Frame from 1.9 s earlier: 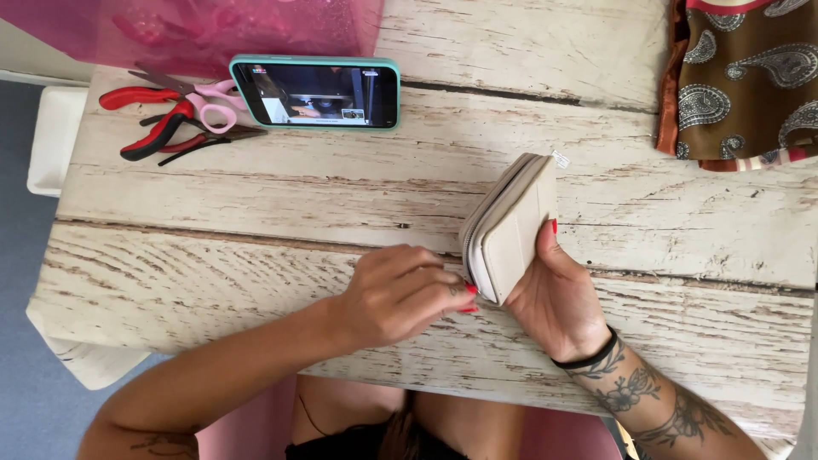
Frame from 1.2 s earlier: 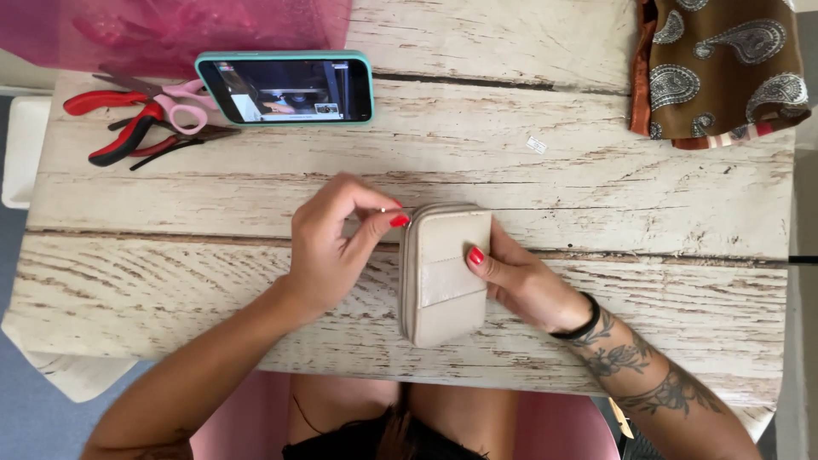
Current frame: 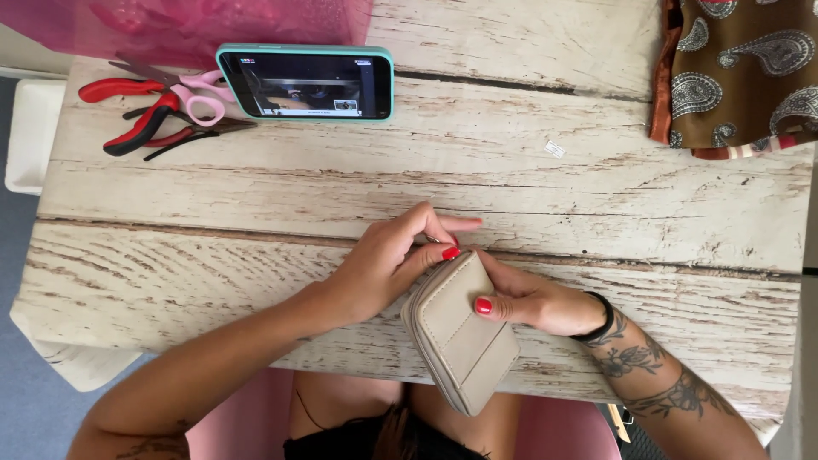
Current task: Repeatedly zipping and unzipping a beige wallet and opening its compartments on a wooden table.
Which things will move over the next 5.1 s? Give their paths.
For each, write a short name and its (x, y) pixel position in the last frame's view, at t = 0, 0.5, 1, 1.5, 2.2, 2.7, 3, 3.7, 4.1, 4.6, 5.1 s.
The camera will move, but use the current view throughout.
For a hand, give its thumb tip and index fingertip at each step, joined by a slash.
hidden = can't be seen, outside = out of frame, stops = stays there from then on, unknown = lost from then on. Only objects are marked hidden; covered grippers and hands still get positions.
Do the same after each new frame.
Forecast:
beige zippered wallet: (461, 331) (456, 347) (457, 344) (453, 325) (489, 218) (509, 197) (505, 194) (465, 229) (413, 301) (420, 301) (465, 228)
left hand: (454, 248)/(447, 247) (461, 257)/(455, 251) (465, 261)/(460, 254) (453, 240)/(440, 235) (430, 246)/(423, 245) (472, 289)/(467, 290) (448, 263)/(448, 266) (408, 204)/(405, 205) (438, 230)/(438, 217) (453, 223)/(451, 218) (410, 214)/(405, 214)
right hand: (472, 305)/(446, 245) (464, 322)/(431, 292) (462, 319)/(431, 293) (469, 290)/(434, 262) (522, 208)/(490, 190) (544, 195)/(504, 186) (542, 199)/(508, 185) (502, 238)/(506, 187) (450, 292)/(447, 234) (447, 290)/(437, 235) (507, 224)/(496, 180)

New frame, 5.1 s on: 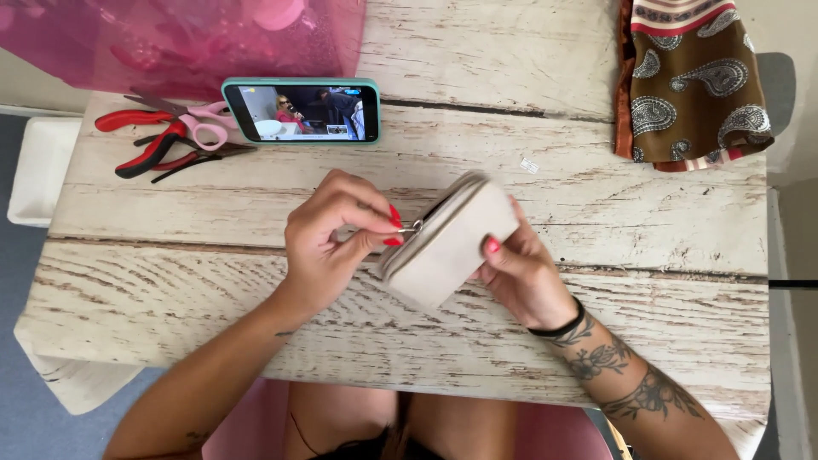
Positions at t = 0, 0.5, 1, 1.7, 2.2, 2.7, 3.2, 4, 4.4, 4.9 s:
beige zippered wallet: (450, 240) (505, 210) (480, 225) (453, 254) (415, 324) (419, 357) (438, 304) (465, 239) (458, 238) (455, 243)
left hand: (399, 227)/(394, 227) (450, 290)/(444, 295) (437, 283)/(437, 291) (406, 241)/(400, 241) (416, 234)/(411, 218) (439, 266)/(446, 247) (405, 208)/(413, 199) (474, 332)/(466, 331) (470, 328)/(462, 330) (405, 258)/(394, 254)
right hand: (490, 237)/(479, 198) (537, 214)/(502, 198) (515, 228)/(488, 215) (495, 258)/(488, 218) (450, 304)/(428, 267) (433, 330)/(409, 264) (463, 263)/(431, 252) (499, 232)/(463, 220) (479, 260)/(446, 237) (462, 259)/(437, 246)

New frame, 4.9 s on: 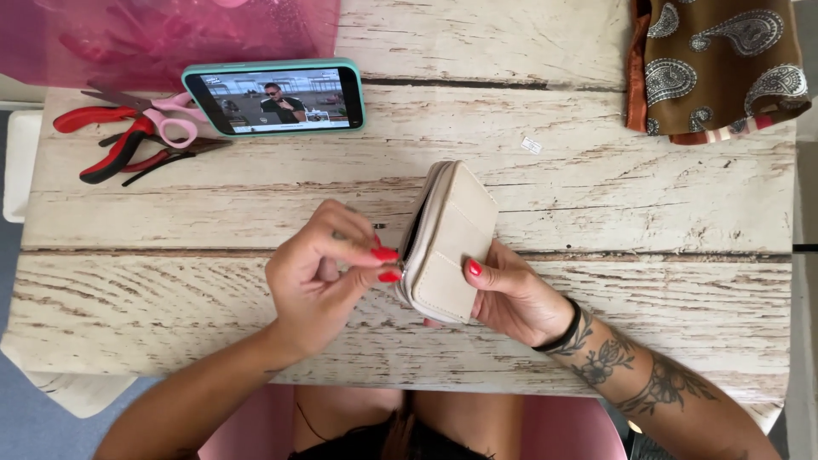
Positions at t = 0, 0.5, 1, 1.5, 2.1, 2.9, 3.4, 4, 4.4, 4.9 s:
beige zippered wallet: (449, 243) (420, 314) (412, 348) (420, 315) (465, 234) (467, 228) (472, 221) (467, 229) (461, 232) (449, 249)
left hand: (394, 263)/(380, 260) (394, 233)/(384, 219) (436, 255)/(432, 231) (400, 228)/(405, 215) (448, 327)/(453, 331) (467, 301)/(440, 244) (438, 255)/(451, 242) (456, 315)/(459, 307) (466, 321)/(467, 314) (397, 266)/(399, 263)
right hand: (457, 260)/(431, 243) (434, 339)/(413, 285) (433, 372)/(399, 310) (439, 319)/(407, 285) (489, 254)/(445, 241) (495, 243)/(452, 224) (501, 236)/(458, 221) (491, 233)/(460, 238) (487, 233)/(458, 241) (462, 263)/(434, 253)

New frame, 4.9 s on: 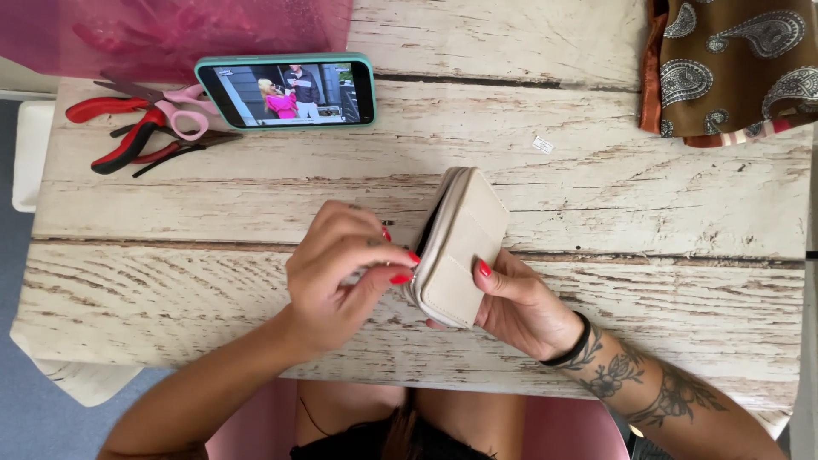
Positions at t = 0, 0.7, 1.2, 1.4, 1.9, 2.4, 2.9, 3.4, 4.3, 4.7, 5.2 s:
beige zippered wallet: (458, 248) (429, 312) (425, 334) (422, 341) (457, 320) (460, 287) (477, 242) (472, 244) (444, 265) (429, 311) (429, 339)
left hand: (406, 264)/(408, 261) (399, 211)/(415, 221) (434, 226)/(445, 239) (434, 224)/(442, 236) (441, 233)/(444, 225) (401, 243)/(415, 233) (461, 330)/(466, 331) (481, 345)/(468, 340) (401, 276)/(402, 267) (405, 236)/(410, 236) (431, 240)/(436, 245)
right hand: (471, 262)/(441, 251) (446, 320)/(423, 286) (446, 335)/(419, 290) (442, 345)/(408, 289) (460, 268)/(435, 271) (483, 240)/(451, 249) (516, 220)/(455, 219) (510, 225)/(452, 231) (478, 264)/(437, 256) (463, 296)/(425, 277) (460, 318)/(426, 290)

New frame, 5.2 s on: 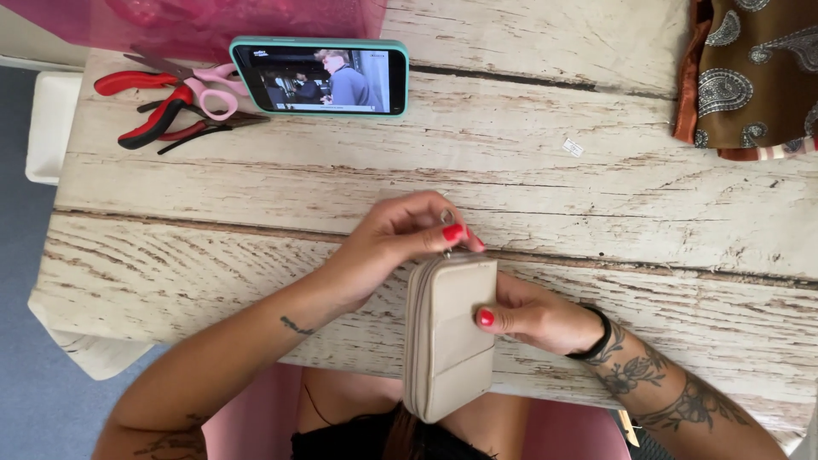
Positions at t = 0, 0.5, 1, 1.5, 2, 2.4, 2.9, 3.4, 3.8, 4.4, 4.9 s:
beige zippered wallet: (450, 336) (444, 342) (453, 280) (523, 207) (518, 211) (499, 223) (484, 240) (464, 292) (454, 323) (483, 271) (486, 295)
left hand: (462, 237)/(466, 242) (476, 234)/(480, 239) (426, 199)/(433, 198) (465, 264)/(466, 256) (491, 284)/(491, 295) (439, 227)/(438, 229) (442, 219)/(436, 209) (447, 194)/(448, 192) (479, 225)/(480, 222) (440, 177)/(439, 177) (449, 207)/(439, 213)
right hand: (481, 318)/(444, 286) (469, 317)/(439, 300) (489, 265)/(459, 246) (564, 201)/(518, 204) (553, 203)/(507, 209) (533, 210)/(483, 218) (521, 230)/(488, 225) (487, 272)/(459, 244) (475, 294)/(447, 268) (484, 222)/(452, 243) (481, 229)/(455, 246)

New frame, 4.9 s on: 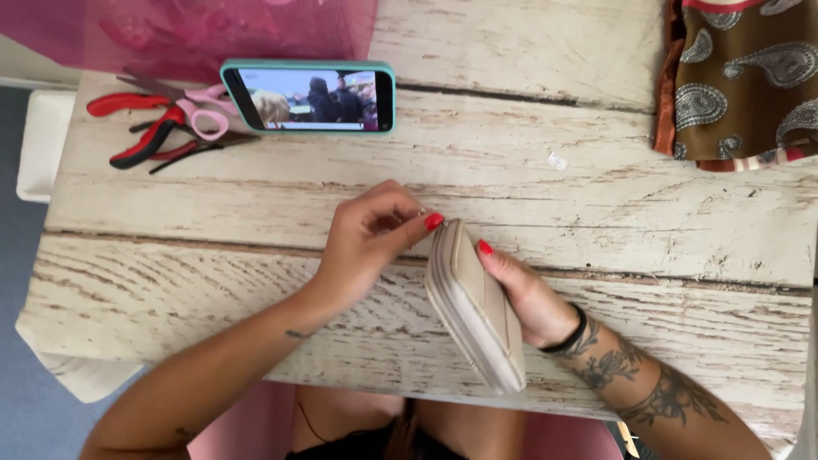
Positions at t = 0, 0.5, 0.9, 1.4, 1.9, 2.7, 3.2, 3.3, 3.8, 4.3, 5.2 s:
beige zippered wallet: (476, 307) (456, 280) (496, 215) (505, 211) (491, 217) (479, 218) (455, 250) (453, 249) (422, 297) (421, 305) (440, 271)
left hand: (437, 220)/(428, 227) (417, 250)/(418, 237) (465, 296)/(463, 301) (491, 308)/(493, 307) (462, 296)/(463, 299) (415, 241)/(417, 238) (425, 285)/(420, 287) (418, 271)/(418, 269) (415, 202)/(420, 209) (452, 208)/(455, 217) (410, 225)/(412, 213)
right hand: (469, 241)/(445, 257) (487, 225)/(456, 241) (537, 199)/(481, 195) (552, 203)/(498, 193) (513, 226)/(478, 224) (496, 237)/(478, 209) (471, 261)/(444, 246) (471, 258)/(443, 243) (440, 306)/(424, 248) (441, 312)/(420, 266) (464, 274)/(439, 228)

